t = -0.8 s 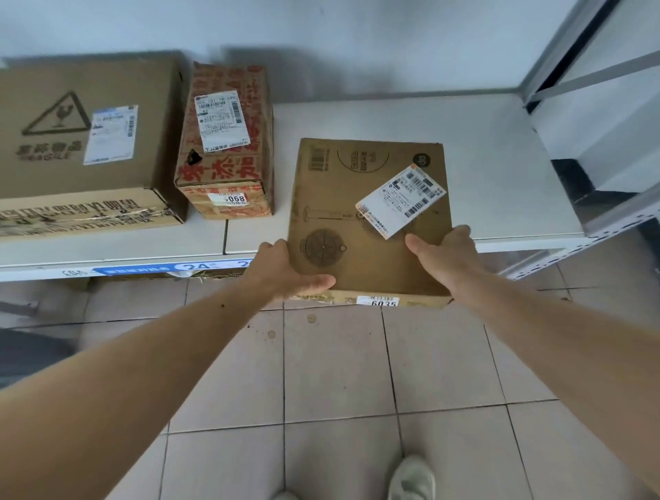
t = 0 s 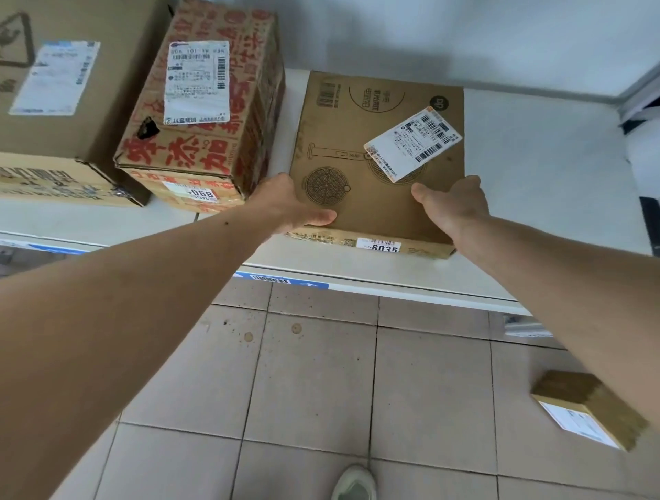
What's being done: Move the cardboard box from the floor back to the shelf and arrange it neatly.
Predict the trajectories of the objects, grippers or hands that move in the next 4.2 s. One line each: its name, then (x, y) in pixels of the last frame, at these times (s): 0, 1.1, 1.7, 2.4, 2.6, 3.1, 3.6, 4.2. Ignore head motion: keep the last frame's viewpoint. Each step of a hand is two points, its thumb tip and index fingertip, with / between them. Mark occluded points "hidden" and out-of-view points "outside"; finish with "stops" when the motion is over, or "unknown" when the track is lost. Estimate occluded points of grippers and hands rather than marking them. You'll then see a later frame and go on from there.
small brown cardboard box with white label: (588, 409) (588, 409) (588, 409) (588, 409) (588, 409) (590, 414) (612, 437) (630, 305)
left hand: (341, 218)/(301, 195) (433, 260)/(432, 244) (597, 442)/(596, 416) (557, 432)/(566, 375) (549, 415)/(573, 359) (557, 423)/(591, 386) (560, 439)/(609, 387) (577, 334)/(611, 246)
right hand: (416, 181)/(460, 179) (530, 314)/(557, 297) outside (601, 470)/outside (589, 450)/outside (601, 450)/(635, 417) outside outside

